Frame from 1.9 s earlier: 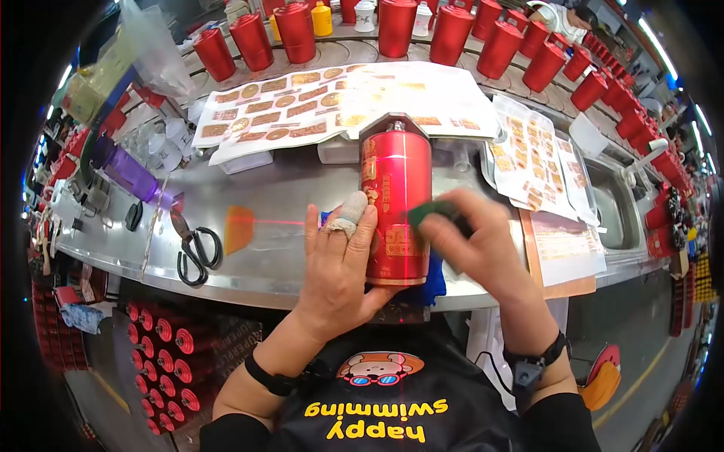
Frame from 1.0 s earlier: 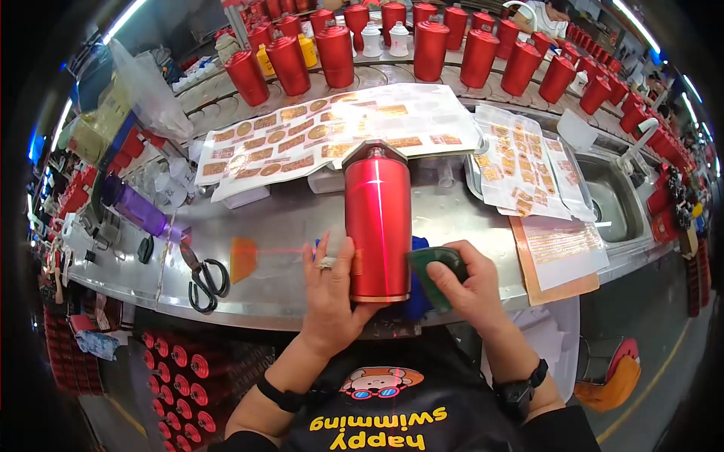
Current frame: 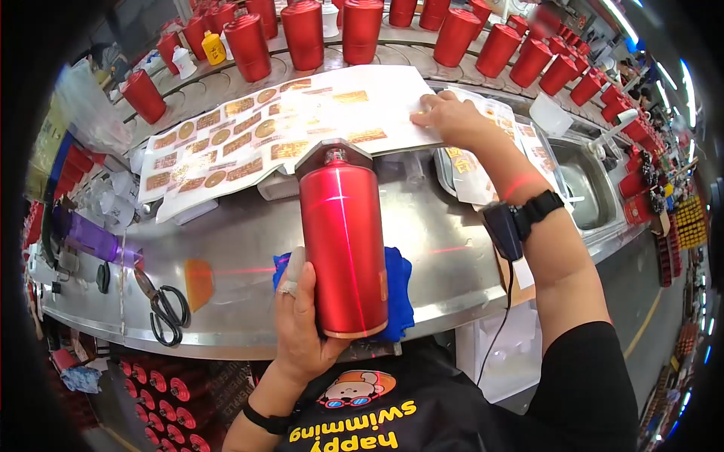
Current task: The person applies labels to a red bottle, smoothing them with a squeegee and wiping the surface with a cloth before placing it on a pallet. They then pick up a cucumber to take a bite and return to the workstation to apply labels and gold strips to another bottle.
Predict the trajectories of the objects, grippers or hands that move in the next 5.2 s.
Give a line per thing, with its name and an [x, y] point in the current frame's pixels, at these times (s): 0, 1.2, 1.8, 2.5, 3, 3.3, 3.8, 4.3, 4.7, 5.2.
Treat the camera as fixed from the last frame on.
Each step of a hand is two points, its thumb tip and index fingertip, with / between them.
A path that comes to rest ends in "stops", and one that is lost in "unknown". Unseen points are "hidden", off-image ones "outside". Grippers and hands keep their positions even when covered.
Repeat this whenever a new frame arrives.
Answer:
red bottle: [344, 246] [343, 247] [336, 275] [341, 254] [337, 260] [338, 254] stops
gold character label: hidden [373, 117] [338, 259] [373, 271] [340, 234] [336, 226] [336, 225] [341, 228] stops
left hand: [359, 324]/[306, 261] [356, 322]/[304, 256] [339, 270]/[322, 224] [361, 329]/[303, 270] [348, 248]/[293, 190] [346, 235]/[297, 188] [345, 231]/[296, 185] [331, 211]/[302, 178] [341, 231]/[297, 183] [326, 216]/[303, 180]
right hand: [439, 124]/[416, 122] [379, 109]/[382, 104] [362, 248]/[361, 223] [398, 263]/[409, 251] [349, 219]/[364, 210] [353, 203]/[356, 188] [358, 266]/[350, 216] [358, 263]/[354, 210] [364, 260]/[363, 205] [361, 268]/[357, 214]

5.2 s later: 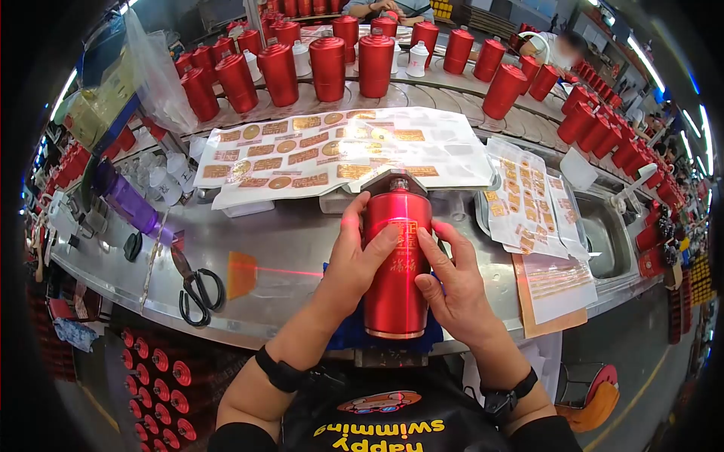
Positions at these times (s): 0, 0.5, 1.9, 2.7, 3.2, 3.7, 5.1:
red bottle: [397, 262] [396, 262] [397, 264] [399, 262] [400, 263] [410, 262] [402, 302]
green squeegee: [442, 245] [443, 246] [423, 201] [426, 222] [429, 218] [484, 273] [465, 300]
gold character label: [403, 243] [403, 243] [401, 243] [413, 246] [414, 245] [420, 233] [399, 297]
left hand: [394, 230]/[370, 199] [393, 221]/[372, 196] [404, 339]/[368, 272] [405, 336]/[369, 273] [404, 340]/[369, 272] [440, 305]/[438, 257] [400, 194]/[417, 201]
right hand: [413, 279]/[419, 233] [413, 279]/[419, 233] [419, 206]/[426, 187] [421, 217]/[425, 203] [425, 224]/[431, 207] [481, 281]/[487, 269] [450, 314]/[433, 297]

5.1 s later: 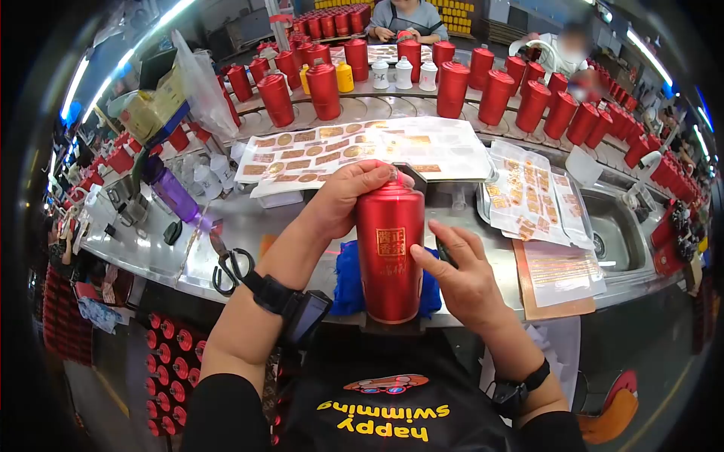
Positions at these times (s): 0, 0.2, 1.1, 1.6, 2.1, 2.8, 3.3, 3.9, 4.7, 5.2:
red bottle: [391, 251] [393, 253] [394, 242] [397, 229] [399, 229] [398, 230] [395, 230] [391, 230] [394, 229] [394, 237]
green squeegee: [446, 253] [439, 232] hidden hidden hidden [434, 205] hidden hidden hidden hidden
gold character label: [390, 249] [395, 252] [396, 225] [396, 213] [401, 212] [398, 215] [395, 212] [390, 208] [438, 163] hidden
left hand: [388, 167]/[403, 174] [392, 168]/[408, 176] [381, 165]/[401, 181] [380, 175]/[385, 169] [391, 200]/[410, 190] [388, 199]/[394, 186] [391, 209]/[391, 195] [382, 205]/[383, 208] [362, 235]/[363, 219] [365, 247]/[369, 242]
right hand: [437, 270]/[415, 245] [419, 264]/[414, 222] [404, 306]/[411, 248] [411, 298]/[419, 239] [432, 276]/[439, 227] [421, 192]/[412, 181] [408, 208]/[409, 195] [406, 205]/[410, 201] [441, 157]/[444, 150] [508, 163]/[502, 156]

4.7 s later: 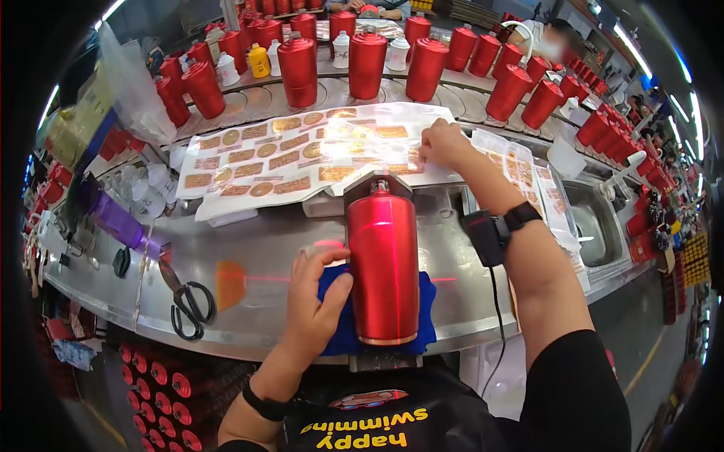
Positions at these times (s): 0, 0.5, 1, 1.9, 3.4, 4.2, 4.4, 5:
gold character label: [416, 158] hidden hidden [498, 162] [421, 249] [400, 250] [394, 252] [391, 249]
left hand: [345, 278]/[343, 255] [350, 293]/[349, 275] [347, 284]/[346, 268] [352, 284]/[350, 282] [384, 341]/[343, 268] [393, 256]/[348, 212] [393, 252]/[344, 206] [384, 229]/[351, 200]
right hand: [421, 152]/[424, 143] [498, 161]/[490, 152] [564, 202]/[572, 201] [498, 153]/[504, 154] [427, 246]/[437, 237] [425, 231]/[425, 210] [411, 284]/[408, 248] [405, 277]/[408, 231]

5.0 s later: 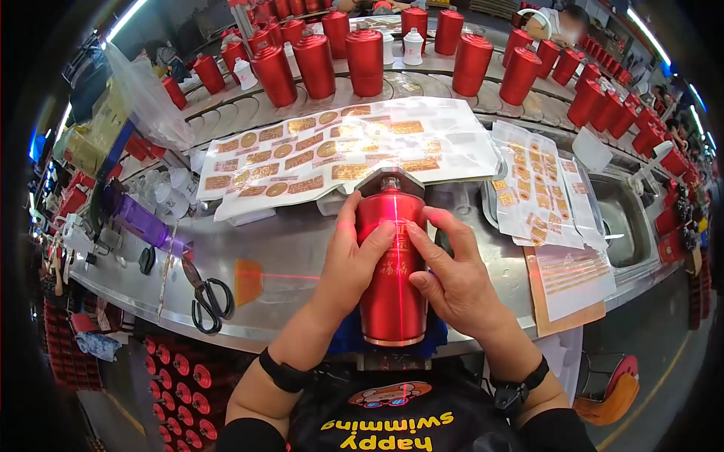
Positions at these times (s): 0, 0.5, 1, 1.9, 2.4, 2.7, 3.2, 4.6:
green squeegee: [445, 245] [442, 249] [444, 245] [437, 251] [440, 249] [440, 255] [442, 254] [406, 184]
left hand: [387, 227]/[360, 198] [392, 241]/[358, 201] [378, 235]/[358, 202] [385, 235]/[360, 200] [383, 248]/[357, 203] [388, 253]/[357, 203] [383, 224]/[365, 198] [394, 339]/[344, 252]
right hand: [409, 276]/[410, 228] [407, 284]/[408, 236] [410, 279]/[413, 230] [408, 283]/[406, 240] [412, 284]/[410, 238] [412, 286]/[407, 242] [413, 286]/[409, 242] [407, 190]/[410, 173]

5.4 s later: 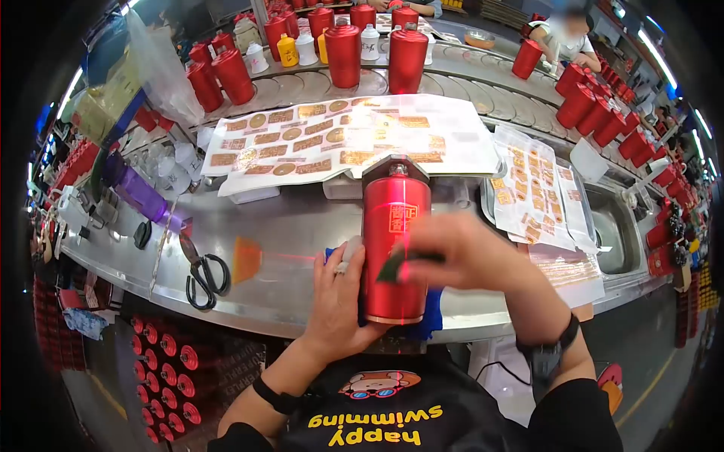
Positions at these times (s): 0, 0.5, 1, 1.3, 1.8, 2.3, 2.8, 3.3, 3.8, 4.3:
red bottle: [396, 249] [396, 248] [396, 254] [375, 279] [196, 433] outside outside outside [162, 446] [163, 445]
green squeegee: [402, 264] [453, 195] [437, 265] [475, 263] [325, 323] [182, 332] hidden hidden hidden hidden
gold character label: [402, 225] [405, 228] [407, 230] [390, 266] hidden hidden hidden hidden hidden hidden
left hand: [398, 317]/[362, 249] [389, 322]/[358, 244] [408, 168]/[411, 178] [354, 178]/[371, 185] [171, 433]/[164, 423] outside outside outside [155, 451]/outside [158, 450]/outside
right hand: [407, 267]/[402, 250] [445, 201]/[447, 186] [429, 276]/[428, 258] [471, 264]/[472, 241] [322, 327]/[316, 293] [176, 325]/[157, 312] [149, 289]/[135, 279] [156, 283]/[137, 275] stops

